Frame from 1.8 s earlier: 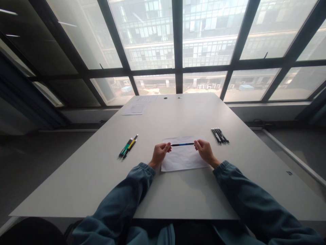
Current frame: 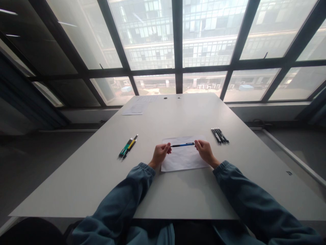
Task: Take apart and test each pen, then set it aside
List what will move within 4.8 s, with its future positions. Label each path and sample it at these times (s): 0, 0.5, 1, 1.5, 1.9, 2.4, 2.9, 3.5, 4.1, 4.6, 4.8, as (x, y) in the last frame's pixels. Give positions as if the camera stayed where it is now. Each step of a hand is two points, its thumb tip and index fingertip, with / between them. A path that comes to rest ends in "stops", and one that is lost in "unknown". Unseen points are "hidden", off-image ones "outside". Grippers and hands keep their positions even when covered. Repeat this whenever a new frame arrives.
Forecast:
left hand: (170, 144)/(171, 152) (170, 143)/(171, 152) (171, 144)/(171, 149) (172, 145)/(172, 145) (173, 147)/(172, 144) (173, 146)/(172, 145) (173, 147)/(172, 146) (172, 146)/(172, 143) stops
right hand: (195, 140)/(196, 148) (195, 140)/(195, 148) (195, 140)/(195, 147) (193, 142)/(192, 143) stops

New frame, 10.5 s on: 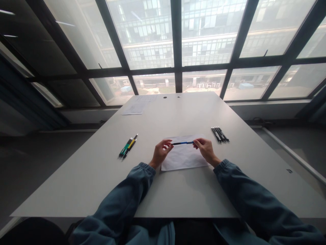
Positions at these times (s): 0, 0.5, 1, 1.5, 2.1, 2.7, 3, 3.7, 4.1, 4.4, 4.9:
blue pen with black grip: (183, 143) (183, 142) (184, 142) (187, 140) (186, 142) (189, 139) (191, 137) (187, 144) stops
thin pen refill: hidden hidden (172, 142) (172, 140) (173, 143) (173, 140) (171, 138) (175, 143) (178, 145) (180, 146) (182, 145)
left hand: (173, 146)/(172, 141) (172, 144)/(172, 143) (171, 143)/(170, 144) (167, 141)/(166, 140) (169, 143)/(169, 142) (166, 140)/(165, 140) (164, 139)/(163, 139) (170, 143)/(169, 141) (172, 143)/(170, 142) (174, 144)/(173, 143) (173, 144)/(172, 145)
right hand: (194, 140)/(193, 142) (194, 140)/(193, 142) (195, 140)/(193, 142) (197, 138)/(196, 141) (196, 139)/(195, 142) (199, 137)/(198, 140) (201, 137)/(200, 139) (197, 144)/(195, 143) (193, 142)/(190, 140) (187, 147)/(185, 147) (190, 145)/(189, 146)

